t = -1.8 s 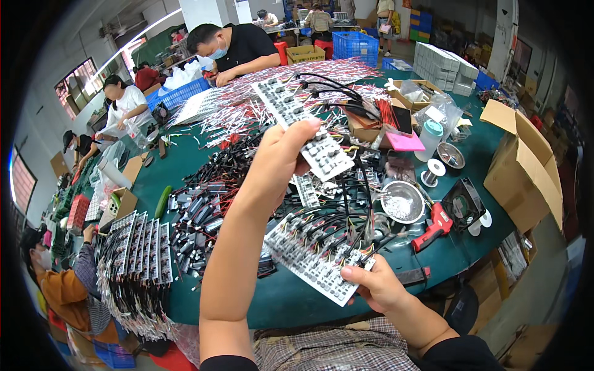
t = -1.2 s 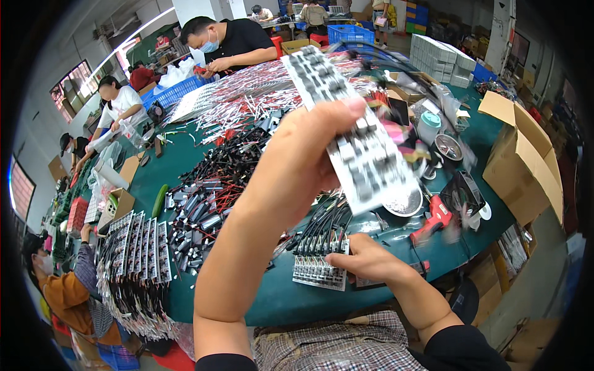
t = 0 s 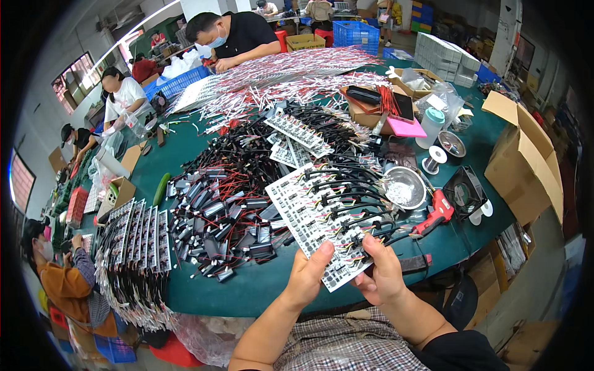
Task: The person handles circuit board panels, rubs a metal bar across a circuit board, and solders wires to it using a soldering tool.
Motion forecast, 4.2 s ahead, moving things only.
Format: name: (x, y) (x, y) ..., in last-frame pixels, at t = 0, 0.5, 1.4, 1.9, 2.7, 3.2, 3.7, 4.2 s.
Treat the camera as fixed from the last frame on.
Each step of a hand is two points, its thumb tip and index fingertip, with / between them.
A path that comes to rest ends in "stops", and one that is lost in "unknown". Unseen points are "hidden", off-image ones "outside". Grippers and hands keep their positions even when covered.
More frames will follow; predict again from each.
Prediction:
white circuit board strip with black cables: (302, 232) (297, 231) (308, 76) hidden hidden hidden hidden hidden
white circuit board strip with black cables: (331, 218) (324, 219) (329, 233) (328, 137) (309, 133) stops
orange rectangular block: hidden hidden hidden hidden hidden (368, 109) (367, 114) (342, 103)
black oblong case: (363, 95) (363, 95) (363, 95) (363, 95) (362, 96) (378, 78) (377, 79) (364, 95)
left hand: (326, 241)/(342, 230) (322, 239)/(339, 230) (320, 60)/(325, 86) (286, 160)/(292, 187) (339, 101)/(338, 96) (357, 106)/(367, 93) (359, 100)/(364, 97) (336, 89)/(346, 84)
right hand: (368, 233)/(350, 244) (363, 232)/(348, 247) (361, 253)/(355, 257) (373, 185)/(366, 181) (374, 104)/(376, 99) (389, 78)/(393, 81) (388, 78)/(393, 82) (360, 100)/(368, 96)

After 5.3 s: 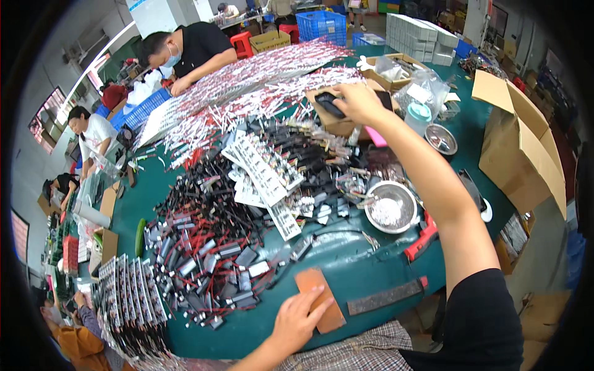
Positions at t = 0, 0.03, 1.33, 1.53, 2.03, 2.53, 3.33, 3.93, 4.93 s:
white circuit board strip with black cables: (269, 165) (269, 165) (269, 165) (269, 165) (269, 165) (269, 165) (269, 165) (255, 162) (313, 303)
left hand: (316, 314)/(331, 299) (315, 315)/(328, 301) (314, 319)/(328, 308) (311, 319)/(325, 307) (308, 317)/(325, 303) (308, 315)/(323, 301) (331, 333)/(333, 305) (339, 330)/(334, 304) (319, 329)/(309, 317)
right hand: (337, 105)/(339, 95) (332, 101)/(335, 87) (321, 80)/(331, 81) (357, 65)/(364, 67) (446, 135)/(444, 131) (418, 158)/(411, 147) (373, 299)/(364, 284) (267, 178)/(272, 165) (345, 325)/(341, 317)

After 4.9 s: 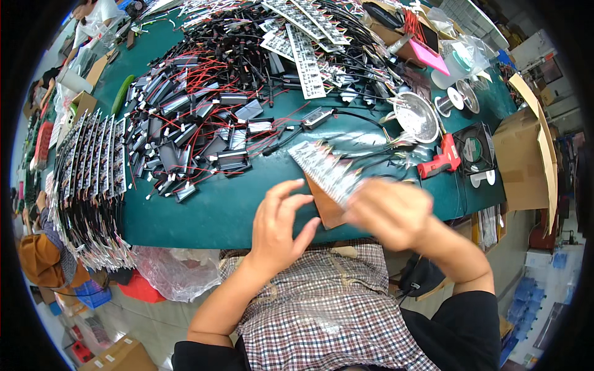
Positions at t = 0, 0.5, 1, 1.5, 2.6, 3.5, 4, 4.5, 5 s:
white circuit board strip with black cables: (327, 174) (318, 188) (317, 189) (320, 185) (325, 192) (319, 193) stops
dark flat metal bar with red end: (388, 204) (385, 203) (405, 227) (393, 176) (341, 172) (340, 171) (334, 175) stops
left hand: (314, 221)/(310, 199) (319, 216)/(314, 199) (314, 216)/(314, 200) (309, 201)/(308, 181) (304, 164)/(304, 147) (297, 167)/(295, 150) (310, 195)/(301, 166) (315, 205)/(298, 183) (322, 205)/(303, 197)
right hand: (356, 217)/(359, 201) (396, 220)/(401, 194) (424, 226)/(414, 215) (400, 206)/(408, 182) (343, 190)/(354, 174) (346, 188)/(355, 170) (338, 197)/(349, 171) stops

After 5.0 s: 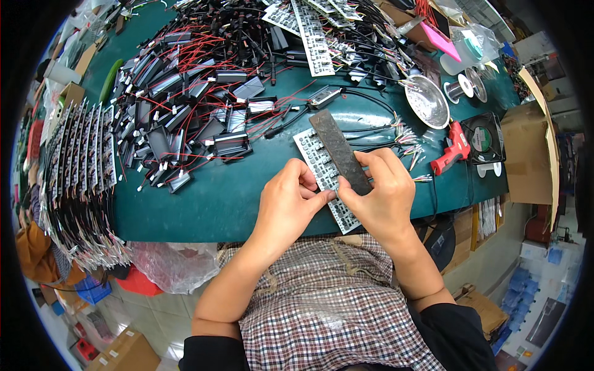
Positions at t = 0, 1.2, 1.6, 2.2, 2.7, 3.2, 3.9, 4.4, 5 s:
short black cable with connector: hidden hidden hidden hidden hidden hidden hidden (216, 68) (244, 183)
left hand: (330, 193)/(309, 184) (331, 251)/(331, 244) outside (226, 163)/(219, 137) (213, 124)/(205, 99) (251, 39)/outside (210, 35)/outside (214, 99)/(215, 89) (258, 183)/(246, 179)
right hand: (347, 181)/(360, 159) (386, 160)/(394, 143) (381, 139)/(382, 122) (455, 169)/(461, 170) (454, 165)/(459, 167) (450, 167)/(456, 168) (450, 163)/(460, 168) (447, 157)/(463, 164) (469, 162)/(462, 156)

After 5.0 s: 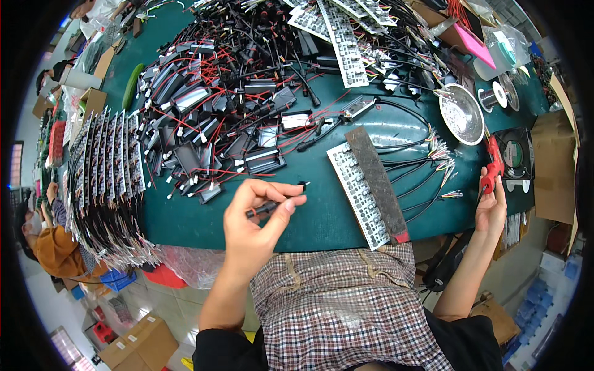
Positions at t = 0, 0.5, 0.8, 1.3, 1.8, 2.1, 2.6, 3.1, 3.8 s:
red soldering gun: (493, 165) (534, 200) (529, 225) (448, 234) (450, 239) (448, 244) (445, 235) (443, 243) (441, 250)
short black cable with connector: (276, 201) (283, 205) (287, 202) (351, 239) (364, 248) (362, 241) (364, 245) (364, 249) (309, 170)
left hand: (289, 201)/(278, 197) (281, 219)/(279, 213) (294, 202)/(288, 192) (354, 248)/(349, 232) (366, 256)/(360, 242) (363, 248)/(363, 240) (365, 252)/(360, 240) (364, 255)/(361, 242) (319, 166)/(311, 159)
right hand: (499, 178)/(492, 169) (519, 218)/(524, 199) (507, 239)/(521, 198) (379, 248)/(399, 231) (378, 251)/(413, 221) (375, 250)/(414, 217) (375, 251)/(407, 213) (373, 256)/(407, 221) (397, 275)/(407, 266)

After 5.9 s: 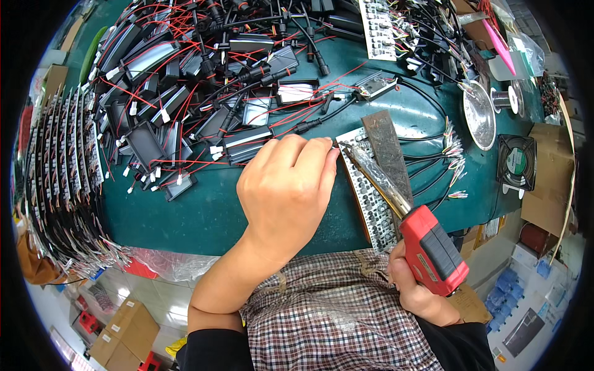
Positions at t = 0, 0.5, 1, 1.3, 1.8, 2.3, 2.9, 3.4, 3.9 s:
red soldering gun: (431, 249) (447, 253) (435, 249) (431, 248) (447, 251) (518, 239) (508, 187) (506, 182) (480, 178)
short black cable with connector: (334, 147) (334, 146) (334, 145) (334, 144) (334, 145) (333, 146) (325, 150) stops
right hand: (386, 270)/(389, 256) (398, 267)/(399, 261) (389, 267)/(391, 252) (387, 267)/(390, 254) (399, 265)/(401, 260) (492, 233)/(496, 212) (503, 190)/(496, 179) (502, 185)/(494, 176) (477, 190)/(489, 177)

